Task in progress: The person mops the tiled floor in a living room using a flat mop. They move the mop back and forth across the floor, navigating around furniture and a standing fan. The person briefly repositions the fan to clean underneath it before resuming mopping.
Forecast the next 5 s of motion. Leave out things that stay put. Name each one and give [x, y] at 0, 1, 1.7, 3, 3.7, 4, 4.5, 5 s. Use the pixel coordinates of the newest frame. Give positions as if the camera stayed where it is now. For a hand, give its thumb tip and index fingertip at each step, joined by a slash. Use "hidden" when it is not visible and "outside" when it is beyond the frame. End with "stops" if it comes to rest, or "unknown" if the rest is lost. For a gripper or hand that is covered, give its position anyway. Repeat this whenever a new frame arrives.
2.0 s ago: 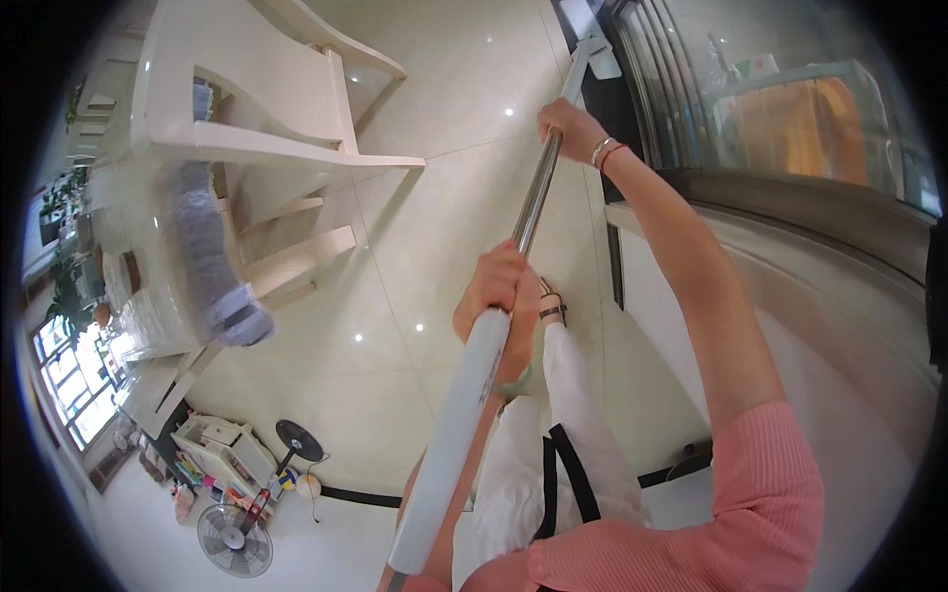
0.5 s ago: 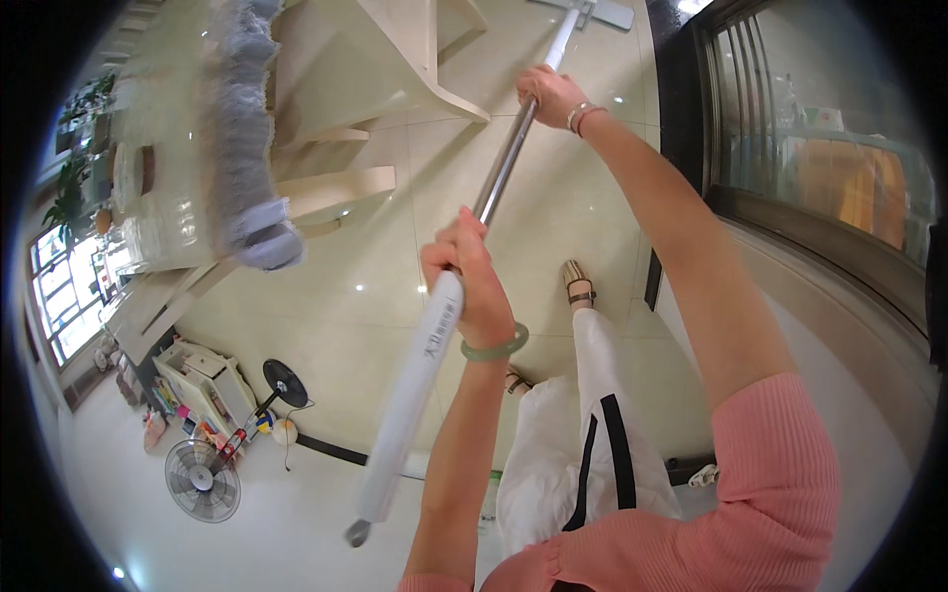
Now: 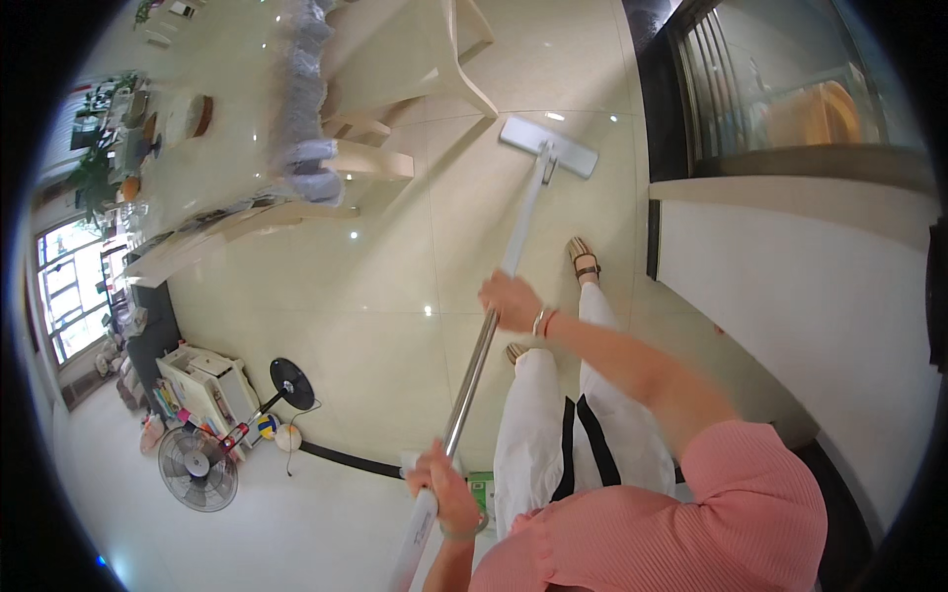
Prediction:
white flat mop with steel pole: [480, 352] [569, 103] [598, 164] [491, 311] [530, 219] [478, 392] [417, 437] [396, 287]
left hand: [436, 460]/[435, 477] [549, 136]/[544, 151] [570, 222]/[563, 240] [447, 410]/[442, 429] [504, 304]/[497, 330] [445, 485]/[443, 499] [393, 536]/[375, 552] [387, 403]/[365, 425]
right hand: [491, 310]/[491, 307] [573, 87]/[574, 87] [597, 143]/[600, 142] [505, 266]/[505, 264] [532, 181]/[534, 180] [493, 338]/[490, 336] [424, 375]/[443, 374] [403, 233]/[414, 237]

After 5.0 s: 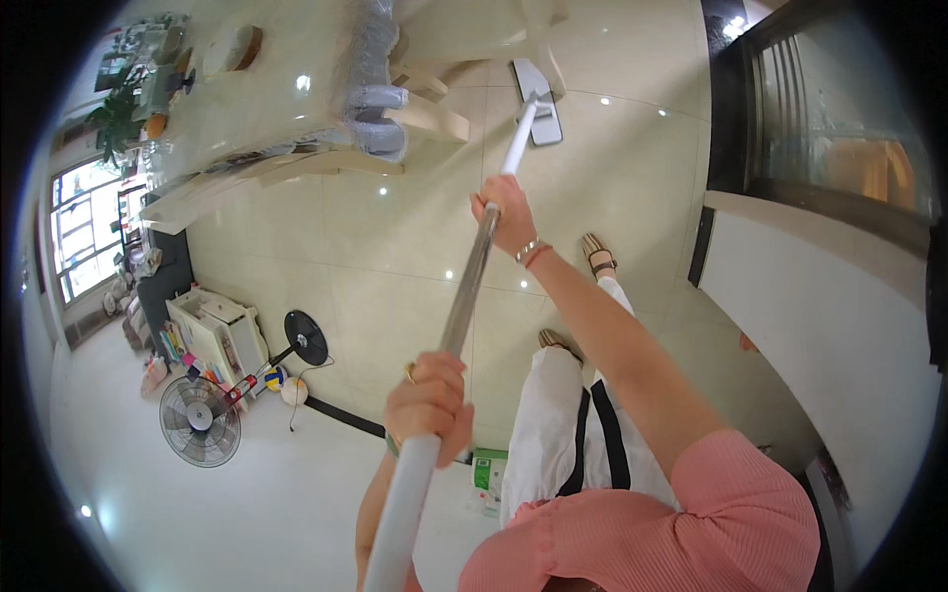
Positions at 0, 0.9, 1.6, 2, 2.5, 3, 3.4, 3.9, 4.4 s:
white flat mop with steel pole: [477, 262] [434, 262] [458, 440] [524, 356] [566, 132] [532, 85] [548, 203] [421, 425] [460, 386]
left hand: [469, 401]/[445, 427] [398, 367]/[398, 384] [406, 538]/[404, 547] [472, 535]/[462, 526] [595, 232]/[565, 265] [534, 114]/[514, 139] [518, 305]/[493, 334] [376, 513]/[363, 526] [383, 484]/[391, 488]
right hand: [476, 200]/[488, 207] [449, 219]/[450, 219] [480, 387]/[486, 384] [547, 295]/[552, 294] [564, 116]/[566, 113] [537, 81]/[535, 79] [560, 174]/[564, 174] [448, 374]/[451, 376] [497, 336]/[499, 338]

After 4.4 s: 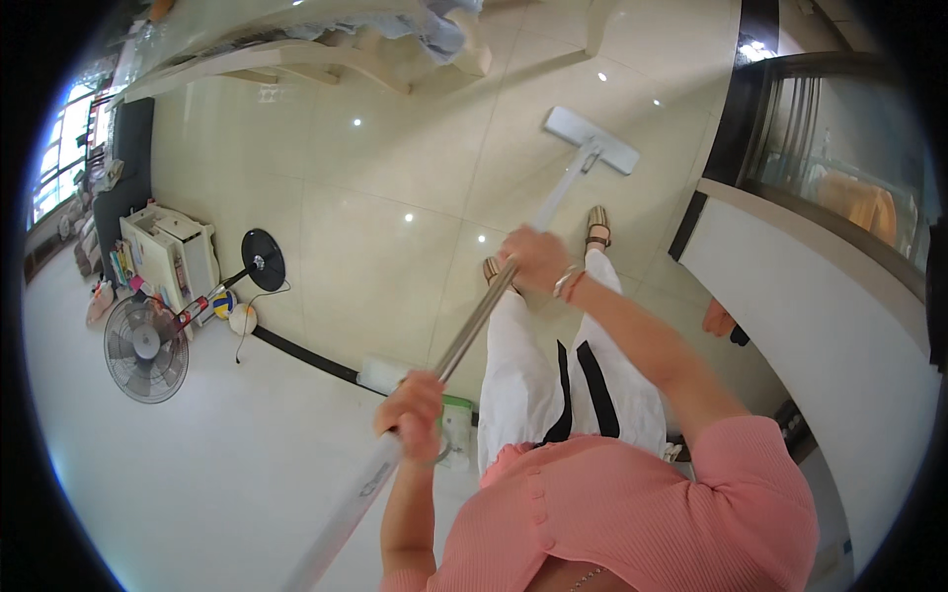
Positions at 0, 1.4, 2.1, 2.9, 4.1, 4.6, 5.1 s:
white flat mop with steel pole: [487, 303] [452, 311] [548, 296] [514, 278] [421, 381] [558, 325] [653, 292]
left hand: [414, 414]/[414, 420] [408, 431]/[388, 447] [507, 397]/[493, 408] [520, 504]/[469, 468] [365, 488]/[363, 501] [530, 456]/[521, 472] [652, 391]/[642, 414]
right hand: [512, 262]/[514, 264] [478, 263]/[482, 264] [557, 254]/[560, 252] [496, 206]/[511, 221] [441, 327]/[444, 327] [559, 267]/[559, 269] [638, 238]/[646, 245]

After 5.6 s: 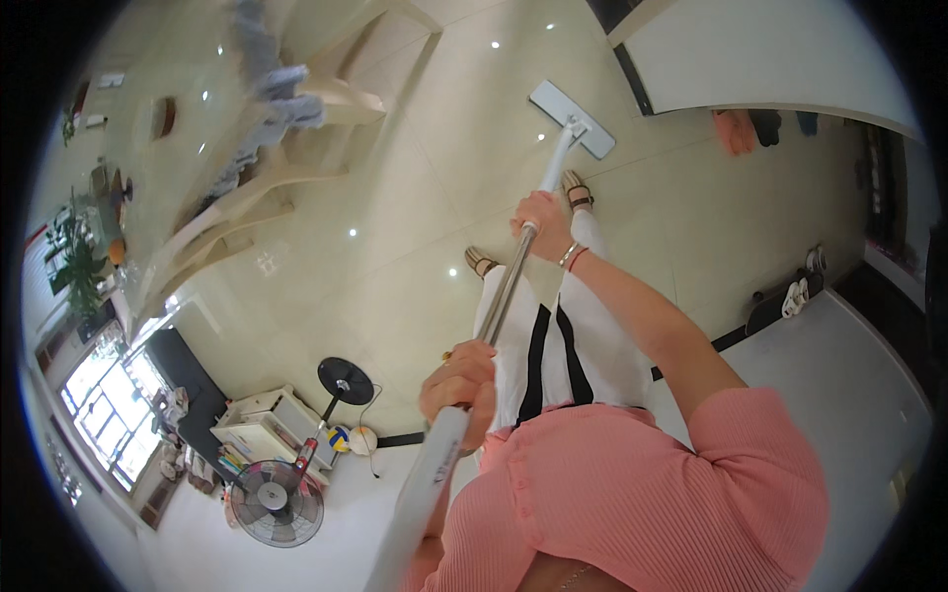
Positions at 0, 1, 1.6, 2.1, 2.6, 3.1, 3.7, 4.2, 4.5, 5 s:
white flat mop with steel pole: [514, 269] [476, 320] [503, 305] [350, 391] [497, 349] [576, 285] [339, 382] [488, 343] [607, 289] [399, 357]
left hand: [485, 382]/[474, 401] [458, 434]/[444, 448] [456, 393]/[443, 403] [330, 488]/[318, 500] [488, 474]/[458, 479] [542, 367]/[528, 372] [281, 482]/[293, 488] [436, 460]/[433, 463] [589, 369]/[581, 379] [344, 442]/[336, 453]
right hand: [513, 227]/[521, 229] [493, 271]/[499, 273] [527, 270]/[528, 270] [364, 357]/[373, 351] [510, 306]/[507, 308] [590, 255]/[589, 252] [362, 338]/[364, 338] [502, 296]/[500, 292] [608, 258]/[612, 252] [428, 313]/[430, 310]

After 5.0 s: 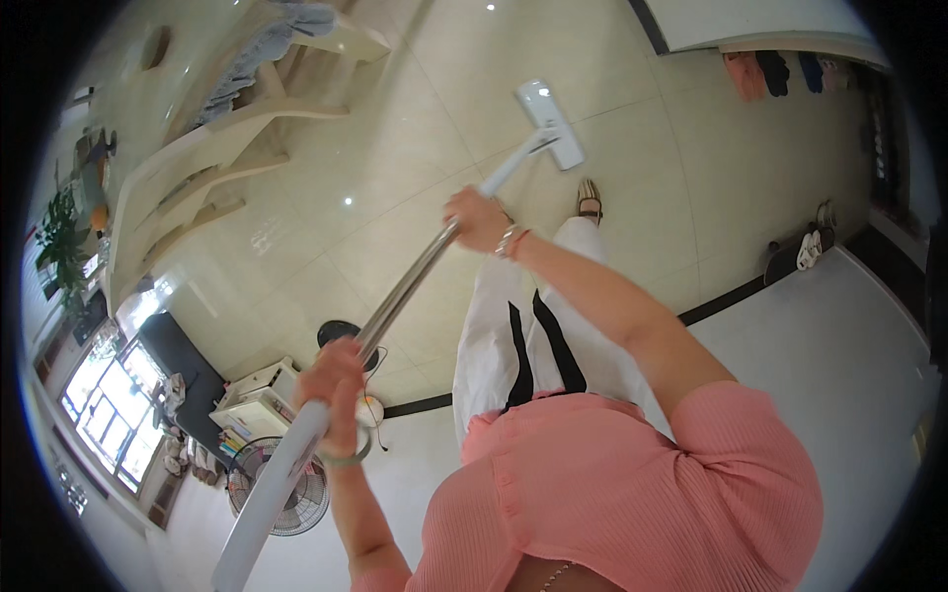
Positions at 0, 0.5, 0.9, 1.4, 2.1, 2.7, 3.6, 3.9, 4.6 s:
white flat mop with steel pole: [422, 266] [386, 322] [609, 255] [631, 273] [383, 358] [651, 301] [417, 387] [478, 390] [678, 351]
left hand: [351, 374]/[340, 391] [352, 467]/[341, 471] [595, 325]/[579, 339] [620, 337]/[611, 344] [333, 477]/[323, 481] [643, 358]/[630, 367] [369, 484]/[359, 491] [436, 485]/[426, 492] [672, 402]/[666, 411]
right hand: [449, 230]/[452, 227] [401, 280]/[406, 276] [602, 222]/[606, 219] [631, 246]/[633, 241] [400, 312]/[401, 305] [649, 260]/[653, 258] [425, 344]/[426, 337] [483, 345]/[485, 340] [673, 315]/[675, 312]

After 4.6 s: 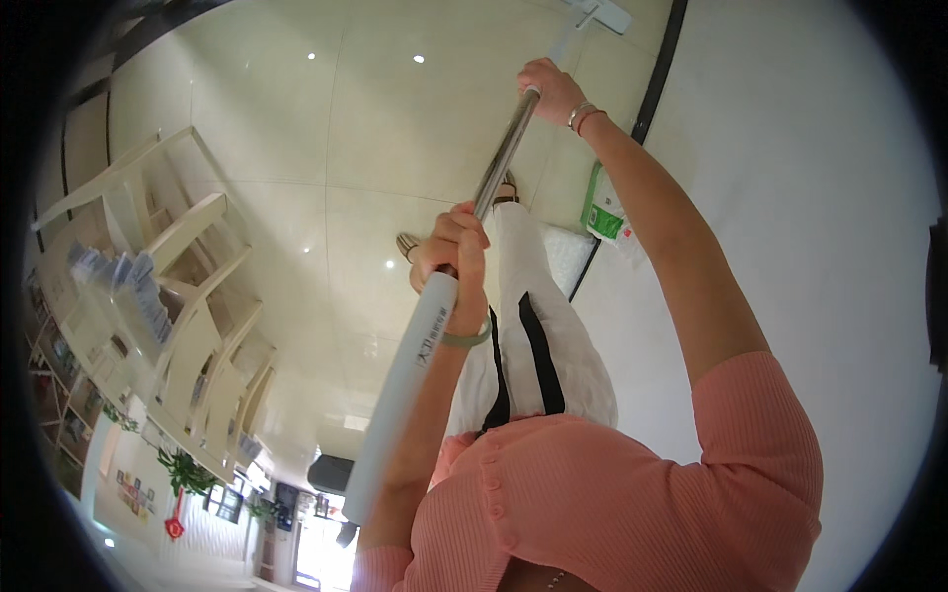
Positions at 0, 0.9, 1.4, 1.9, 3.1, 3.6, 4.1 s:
white flat mop with steel pole: [512, 135] [340, 372] [283, 422] [397, 343] [275, 437] [313, 452] [402, 432]
left hand: [469, 231]/[459, 258] [299, 461]/[294, 473] [276, 518]/[278, 520] [353, 442]/[351, 456] [254, 504]/[253, 510] [296, 533]/[289, 532] [385, 510]/[380, 518]
right hand: [527, 98]/[526, 94] [370, 310]/[373, 311] [299, 374]/[298, 367] [426, 278]/[423, 272] [290, 395]/[290, 391] [329, 394]/[328, 391] [411, 360]/[415, 362]

